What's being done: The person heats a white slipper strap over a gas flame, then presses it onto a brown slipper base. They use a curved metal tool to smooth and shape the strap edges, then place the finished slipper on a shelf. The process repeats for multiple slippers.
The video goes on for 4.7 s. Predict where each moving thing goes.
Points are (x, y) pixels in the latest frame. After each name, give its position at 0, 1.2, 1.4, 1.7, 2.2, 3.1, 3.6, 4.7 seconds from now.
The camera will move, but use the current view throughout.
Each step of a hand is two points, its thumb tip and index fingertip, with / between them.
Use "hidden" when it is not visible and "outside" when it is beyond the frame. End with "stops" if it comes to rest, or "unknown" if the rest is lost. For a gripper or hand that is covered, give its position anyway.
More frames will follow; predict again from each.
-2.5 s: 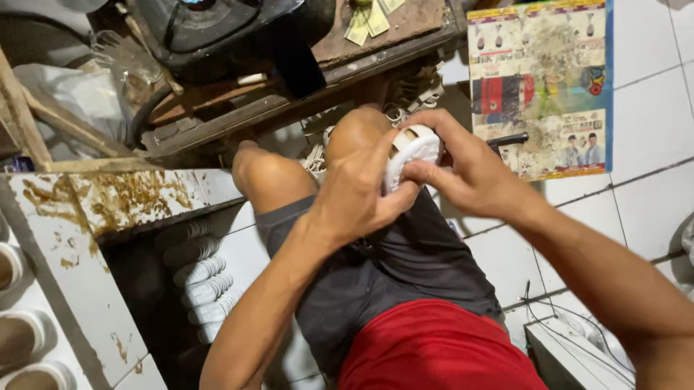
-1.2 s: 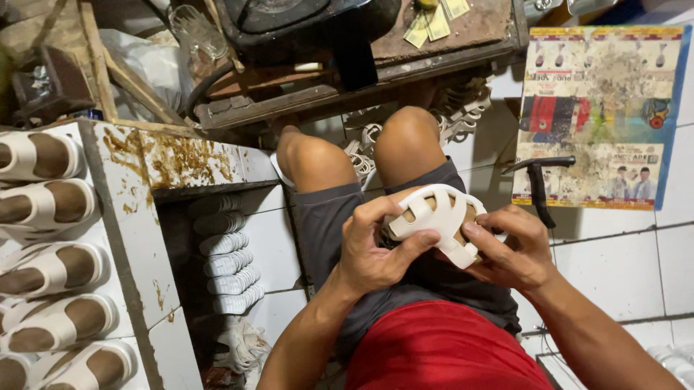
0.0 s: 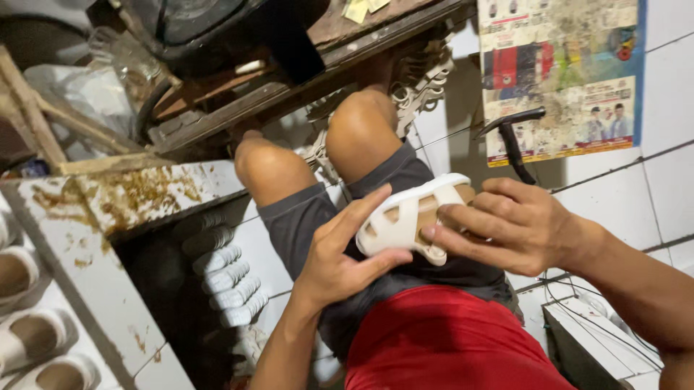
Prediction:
white sandal with sole on a brown last: (414, 220) (413, 209) (373, 206) (337, 199) (323, 199) (323, 190) (340, 204) (552, 99)
black curved metal pincer tool: (510, 132) (510, 132) (510, 132) (510, 132) (508, 133) (440, 170) (480, 130) (529, 141)
left hand: (408, 261)/(387, 188) (410, 272)/(381, 174) (377, 229)/(345, 157) (332, 209)/(301, 165) (307, 195)/(291, 168) (321, 192)/(279, 163) (323, 194)/(306, 180) (437, 160)/(429, 121)
right hand: (455, 236)/(429, 228) (444, 220)/(438, 153) (433, 189)/(419, 144) (408, 209)/(398, 190) (487, 143)/(499, 96) (387, 197)/(373, 188) (448, 116)/(439, 102) (543, 106)/(564, 94)

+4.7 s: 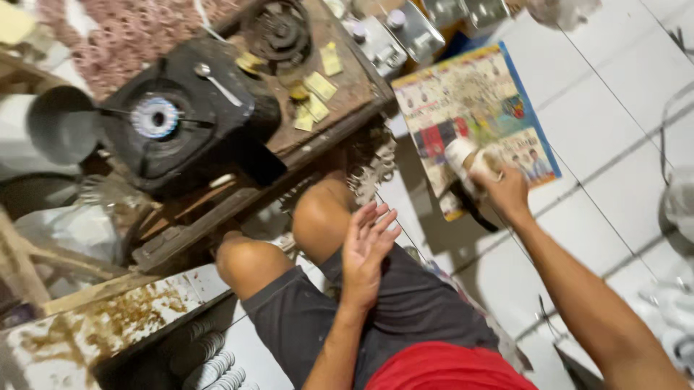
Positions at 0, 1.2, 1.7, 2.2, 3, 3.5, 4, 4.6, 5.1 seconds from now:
white sandal with sole on a brown last: (473, 164) (474, 123) (356, 222) (367, 222) (337, 350) outside outside outside outside
left hand: (387, 234)/(375, 203) (385, 238)/(386, 215) (351, 210)/(356, 192) (378, 238)/(364, 205) outside/(331, 306) outside outside outside outside
right hand: (467, 170)/(481, 158) (488, 139)/(462, 132) (392, 223)/(363, 231) (369, 224)/(353, 194) (356, 335)/(304, 307) (293, 219)/(278, 216) (295, 206)/(288, 198) (302, 208)/(293, 200) (253, 345)/(257, 353)

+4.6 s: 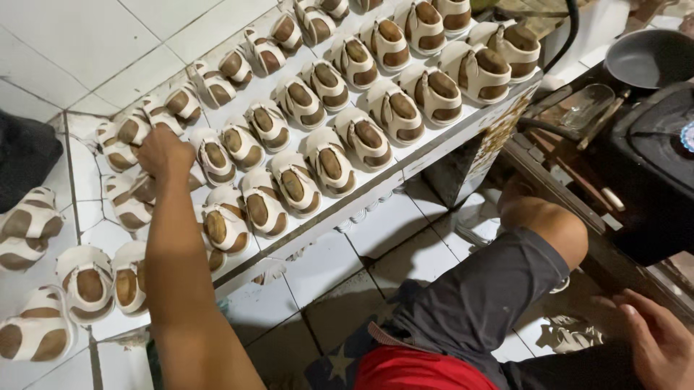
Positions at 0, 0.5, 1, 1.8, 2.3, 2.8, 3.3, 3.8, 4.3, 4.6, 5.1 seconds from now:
white-strapped sandal upper on a brown last: (173, 175) (297, 198) (534, 301) outside outside outside outside outside outside outside outside
white rubber sole: hidden hidden hidden hidden hidden hidden hidden hidden (591, 142) outside outside
left hand: (184, 141)/(159, 126) (296, 222)/(262, 194) (189, 144)/(180, 142) (227, 149)/(203, 140) (533, 225)/(521, 211) (624, 217)/(606, 207) (599, 218)/(586, 211) (525, 226)/(519, 220) (597, 146)/(608, 125) outside outside
right hand: (626, 310)/(629, 298) (505, 270)/(470, 264) (571, 291)/(526, 271) outside outside outside outside outside outside outside outside

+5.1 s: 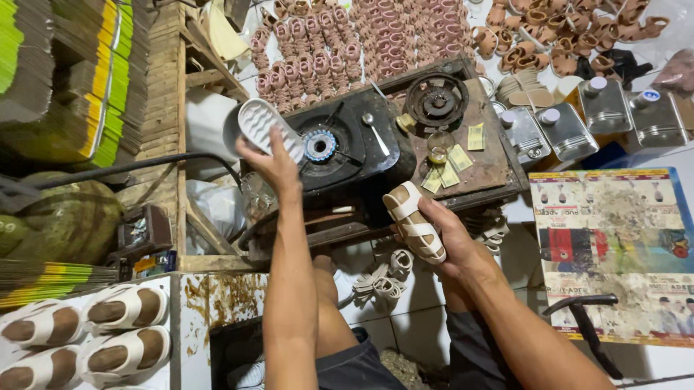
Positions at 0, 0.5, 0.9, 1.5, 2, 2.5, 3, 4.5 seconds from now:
white-strapped sandal upper on a brown last: (414, 222) (418, 219) (424, 219) (385, 174) (286, 112) (284, 120) (404, 156) (276, 112)
white rubber sole: (270, 131) (299, 128) (289, 146) (297, 141) (316, 235) (313, 219) (319, 195) (321, 230)
left hand: (280, 114)/(246, 114) (315, 125)/(271, 95) (293, 139)/(284, 124) (309, 161)/(286, 137) (310, 227)/(312, 212) (308, 220)/(315, 204) (314, 202)/(317, 179) (303, 216)/(310, 199)
right hand: (421, 199)/(400, 198) (426, 196)/(404, 197) (441, 192)/(409, 199) (387, 158)/(385, 164) (281, 121)/(282, 105) (274, 133)/(289, 126) (416, 128)/(390, 133) (269, 117)/(270, 101)

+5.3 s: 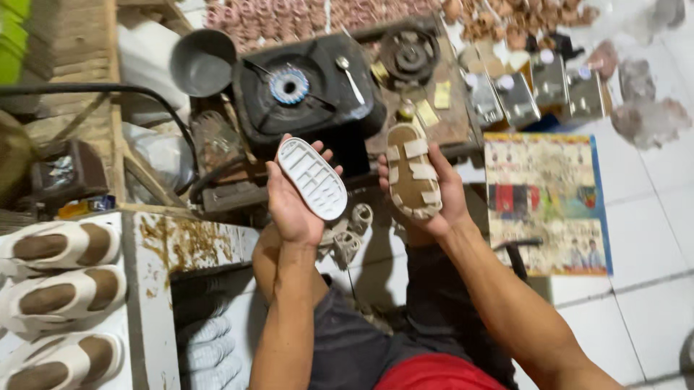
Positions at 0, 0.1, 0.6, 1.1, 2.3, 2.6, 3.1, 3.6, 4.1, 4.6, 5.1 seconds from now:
white-strapped sandal upper on a brown last: (412, 171) (423, 201) (390, 251) (379, 253) (386, 317) (381, 322) (384, 322) (388, 325) (414, 330) (449, 325) (435, 370)
white rubber sole: (312, 179) (331, 203) (357, 237) (352, 249) (356, 298) (352, 303) (353, 306) (357, 313) (389, 306) (423, 302) (416, 335)
left hand: (268, 165)/(291, 135) (291, 187)/(315, 158) (343, 251)/(346, 209) (339, 252)/(344, 218) (339, 321)/(352, 277) (334, 325)/(349, 282) (337, 327)/(351, 286) (346, 337)/(354, 298) (358, 301)/(381, 282) (417, 366)/(414, 301) (396, 348)/(414, 334)
right hand: (434, 142)/(387, 149) (445, 175)/(402, 175) (379, 285)/(404, 224) (372, 284)/(389, 225) (373, 349)/(399, 295) (371, 355)/(397, 299) (373, 358)/(396, 295) (376, 354)/(396, 295) (418, 345)/(416, 313) (475, 318)/(469, 266) (443, 372)/(440, 329)

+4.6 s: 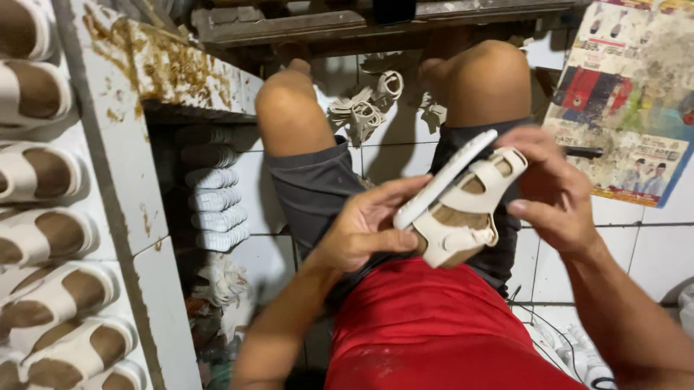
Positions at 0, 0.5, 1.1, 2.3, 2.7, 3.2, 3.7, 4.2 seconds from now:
white-strapped sandal upper on a brown last: (468, 210) (434, 253) (425, 261) (384, 195) (383, 193) (391, 181) (403, 97) (410, 88)
white rubber sole: (445, 179) (424, 216) (416, 226) (410, 180) (412, 178) (418, 168) (411, 113) (411, 106)
left hand: (417, 244)/(433, 178) (398, 224)/(421, 215) (387, 235)/(410, 230) (376, 190)/(376, 148) (380, 182)/(377, 139) (394, 180)/(390, 132) (423, 130)/(400, 52) (422, 109)/(413, 62)
right hand: (505, 209)/(522, 144) (443, 256)/(453, 214) (428, 260)/(442, 226) (443, 225)/(448, 164) (441, 220)/(443, 147) (435, 216)/(444, 146) (415, 164)/(441, 118) (429, 108)/(442, 81)

